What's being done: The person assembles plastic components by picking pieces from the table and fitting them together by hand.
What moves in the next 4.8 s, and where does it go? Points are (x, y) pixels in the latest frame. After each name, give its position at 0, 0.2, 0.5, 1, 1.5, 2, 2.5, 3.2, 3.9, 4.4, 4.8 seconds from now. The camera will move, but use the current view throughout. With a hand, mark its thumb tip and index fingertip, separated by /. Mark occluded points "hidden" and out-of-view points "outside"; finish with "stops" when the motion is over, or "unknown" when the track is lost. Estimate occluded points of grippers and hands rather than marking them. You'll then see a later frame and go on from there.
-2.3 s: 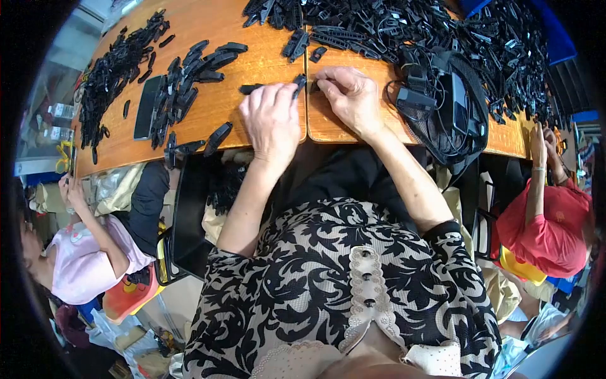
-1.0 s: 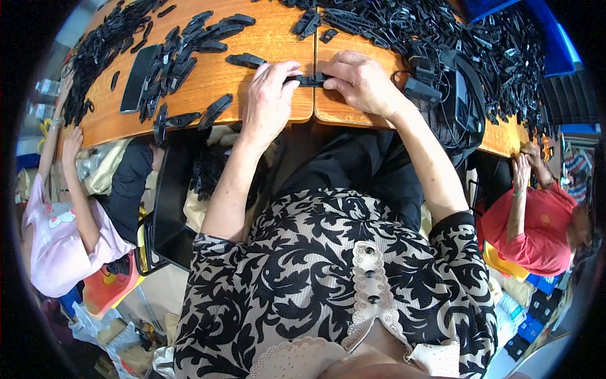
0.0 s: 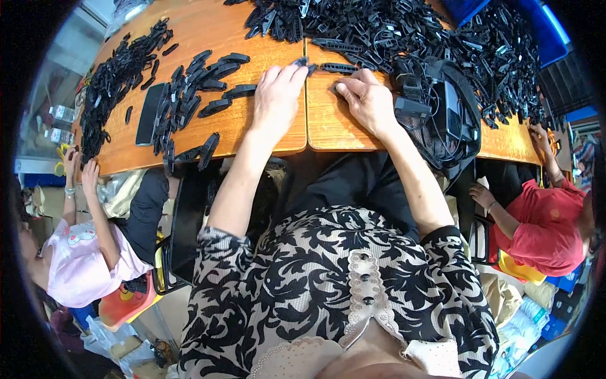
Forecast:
long black plastic clip body: (309, 69) (296, 93) (285, 105) (280, 108) (245, 105) (233, 109) stops
small black plastic cap: (338, 87) (342, 90) (325, 98) (295, 106) hidden hidden hidden hidden hidden hidden hidden
long black plastic clip body: (297, 63) (279, 78) (279, 78) (279, 78) (279, 78) (293, 83) (297, 106) (303, 113) (301, 116) (301, 120) (261, 109)
small black plastic cap: hidden hidden hidden hidden hidden hidden hidden hidden (347, 124) (315, 120) hidden
long black plastic clip body: hidden hidden hidden hidden hidden (338, 71) (335, 82) (329, 83) stops
long black plastic clip body: hidden hidden hidden hidden hidden hidden hidden (368, 98) (368, 98) (368, 98) (355, 93)
left hand: (293, 86)/(305, 68) (279, 104)/(288, 85) (278, 112)/(279, 89) (280, 118)/(281, 97) (237, 116)/(235, 98) (287, 97)/(284, 83) (284, 109)/(289, 93) (292, 120)/(292, 108) (290, 122)/(290, 109) (295, 125)/(297, 108) (249, 121)/(250, 101)
right hand: (339, 88)/(341, 84) (340, 94)/(347, 85) (321, 106)/(328, 95) (300, 116)/(304, 104) (372, 60)/(373, 54) (354, 69)/(356, 62) (351, 84)/(348, 72) (331, 127)/(332, 125) (356, 133)/(344, 115) (324, 127)/(324, 118) (358, 104)/(362, 98)

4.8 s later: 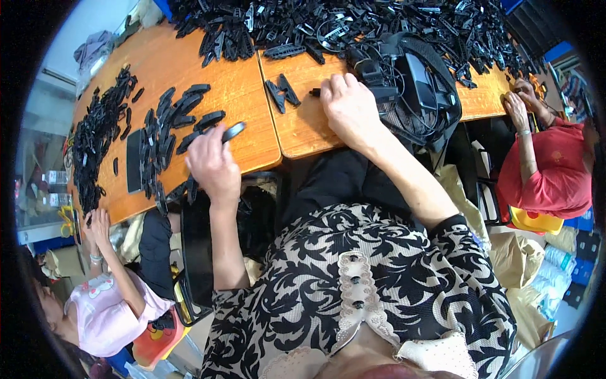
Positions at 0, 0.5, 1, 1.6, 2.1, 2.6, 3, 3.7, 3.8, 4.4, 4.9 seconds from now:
long black plastic clip body: (232, 132) (211, 143) (211, 143) (211, 143) (211, 143) (211, 143) hidden hidden hidden hidden hidden
long black plastic clip body: (276, 96) (276, 96) (276, 96) (276, 96) (276, 96) (276, 96) (276, 96) (248, 125) (251, 128) (256, 133) (268, 122)
long black plastic clip body: (288, 90) (264, 91) (236, 92) (240, 106) stops
long black plastic clip body: (317, 92) (280, 94) (289, 103) (289, 106) (289, 121) (287, 122) (224, 126) hidden hidden hidden hidden
small black plastic cap: hidden hidden hidden (308, 87) (317, 108) (297, 121) hidden hidden hidden hidden hidden
long black plastic clip body: (284, 51) (284, 51) (284, 51) (290, 86) stops
small black plastic cap: hidden hidden hidden hidden hidden hidden hidden hidden hidden (320, 79) (318, 111)
left hand: (226, 145)/(221, 126) (274, 106)/(272, 85) (283, 108)/(286, 96) (281, 118)/(283, 97) (280, 127)/(281, 110) (287, 126)/(288, 110) (223, 137)/(214, 127) (242, 122)/(234, 108) (246, 125)/(239, 113) (250, 137)/(251, 118) (269, 142)/(270, 126)
right hand: (326, 101)/(328, 94) (322, 51)/(322, 48) (318, 61)/(318, 53) (320, 89)/(305, 80) (325, 117)/(328, 108) (306, 133)/(302, 121) (344, 55)/(344, 51) (338, 46)/(335, 32) (344, 40)/(342, 29) (321, 83)/(312, 66) (324, 116)/(324, 104)

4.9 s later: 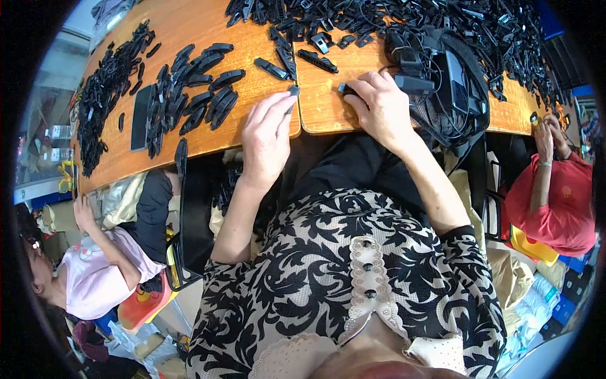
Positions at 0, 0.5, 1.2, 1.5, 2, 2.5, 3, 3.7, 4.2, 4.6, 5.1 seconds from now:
long black plastic clip body: (293, 93) (303, 105) (316, 106) (315, 106) (315, 105) (290, 104) (240, 83) stops
long black plastic clip body: (287, 62) (287, 62) (287, 62) (287, 62) (287, 62) (287, 62) (287, 62) (287, 62) (287, 62) (287, 62) (303, 84)
long black plastic clip body: (317, 61) (317, 61) (317, 61) (317, 61) (317, 61) (317, 61) (303, 55) (311, 102) (298, 101) (243, 109) (234, 112)
small black plastic cap: (346, 90) (325, 102) (347, 108) (341, 105) (341, 108) hidden hidden hidden hidden hidden hidden
small black plastic cap: hidden hidden hidden hidden hidden hidden (334, 35) (330, 98) (305, 103) hidden hidden
small black plastic cap: hidden hidden hidden hidden hidden hidden hidden hidden hidden (360, 43) (334, 83)
left hand: (288, 114)/(292, 97) (297, 111)/(300, 90) (301, 116)/(309, 95) (302, 117)/(309, 95) (303, 117)/(307, 97) (278, 116)/(285, 97) (347, 75)/(335, 59) (299, 110)/(304, 93) (295, 109)/(298, 91) (236, 113)/(240, 93) (295, 102)/(298, 89)
right hand: (351, 96)/(353, 84) (334, 110)/(330, 95) (354, 118)/(350, 102) (354, 114)/(347, 102) (356, 116)/(348, 104) (317, 99)/(319, 92) (336, 44)/(341, 36) (335, 105)/(337, 92) (309, 113)/(311, 102) (375, 45)/(373, 38) (348, 85)/(335, 70)

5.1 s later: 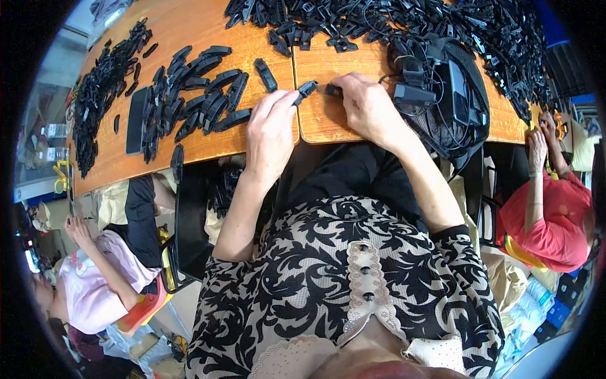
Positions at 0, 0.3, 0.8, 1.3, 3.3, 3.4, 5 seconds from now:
long black plastic clip body: (266, 75) (266, 75) (266, 75) (266, 75) (309, 96) (310, 95) (292, 99)
long black plastic clip body: (303, 93) (301, 96) (302, 107) (303, 110) (224, 110) stops
small black plastic cap: (333, 91) (340, 105) (342, 108) (321, 107) hidden hidden hidden
small black plastic cap: hidden hidden hidden hidden (333, 82) (334, 81) (306, 99)
right hand: (348, 93)/(335, 77) (352, 97)/(348, 79) (349, 116)/(339, 100) (330, 115)/(325, 100) (336, 89)/(345, 79) (336, 90)/(344, 80) (314, 109)/(318, 99)

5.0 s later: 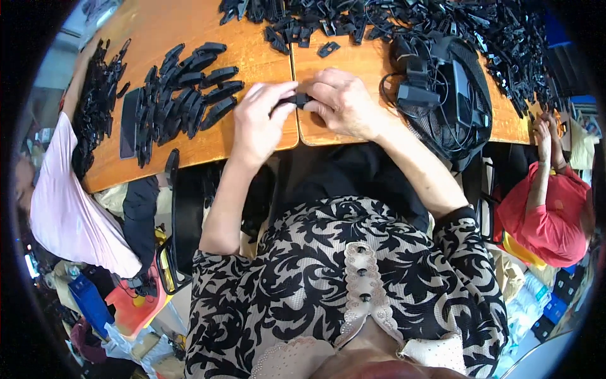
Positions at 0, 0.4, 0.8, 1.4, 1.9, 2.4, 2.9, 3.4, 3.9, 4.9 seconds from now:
long black plastic clip body: (289, 100) (224, 106) (212, 117) (212, 117) (212, 117) (212, 117) hidden hidden hidden hidden
small black plastic cap: (328, 49) (328, 44) (317, 85) (317, 89) (327, 102) (302, 101) hidden hidden hidden hidden
long black plastic clip body: hidden hidden hidden (292, 95) (299, 106) (289, 103) (226, 99) hidden hidden hidden
small black plastic cap: hidden hidden hidden hidden hidden hidden hidden (297, 63) (308, 76) (330, 101)
left hand: (289, 108)/(294, 86) (217, 120)/(213, 103) (277, 42)/(261, 30) (291, 105)/(293, 86) (292, 116)/(295, 92) (292, 116)/(294, 90) (216, 106)/(221, 83) (251, 35)/(262, 5) (240, 72)/(256, 43) (280, 87)/(280, 76)
right hand: (311, 110)/(315, 100) (331, 65)/(319, 45) (322, 89)/(322, 83) (328, 96)/(328, 83) (337, 112)/(329, 96) (312, 113)/(317, 105) (339, 42)/(334, 17) (308, 61)/(306, 46) (285, 73)/(288, 63) (348, 92)/(339, 73)

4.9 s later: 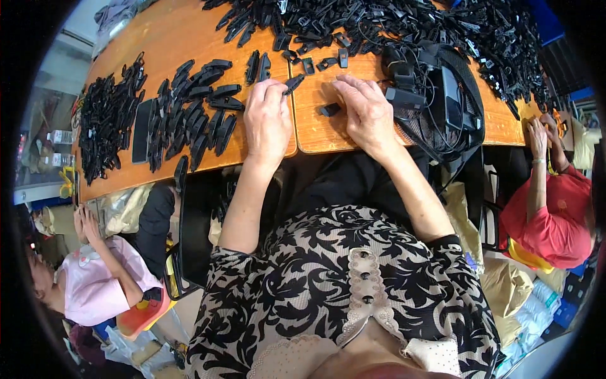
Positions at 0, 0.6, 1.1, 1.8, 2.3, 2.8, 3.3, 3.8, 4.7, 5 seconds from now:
long black plastic clip body: (293, 84) (288, 102) (314, 118) (322, 114) (315, 118) (313, 119) (259, 110) (220, 126) stops
small black plastic cap: (329, 110) (329, 96) (334, 100) (338, 113) (333, 117) (327, 117) hidden hidden hidden hidden
long black plastic clip body: (264, 67) (264, 67) (264, 67) (264, 67) (264, 67) (264, 67) (264, 67) (275, 64) (306, 108) (301, 107)
small black plastic cap: (327, 63) (327, 63) (327, 63) (327, 63) (327, 63) (327, 63) (323, 84) (320, 105) (322, 106) (310, 105)
left hand: (283, 97)/(282, 86) (284, 116)/(280, 95) (290, 117)/(321, 101) (302, 121)/(317, 107) (302, 121)/(312, 101) (301, 122)/(312, 100) (248, 121)/(250, 100) (275, 84)/(277, 70) (298, 113)/(306, 91) (301, 115)/(312, 92)
right hand: (347, 101)/(337, 83) (328, 106)/(331, 93) (333, 107)/(338, 97) (340, 123)/(344, 109) (340, 126)/(338, 112) (333, 128)/(334, 116) (326, 81)/(319, 57) (321, 100)/(325, 99) (329, 114)/(329, 103) (316, 117)/(318, 108)

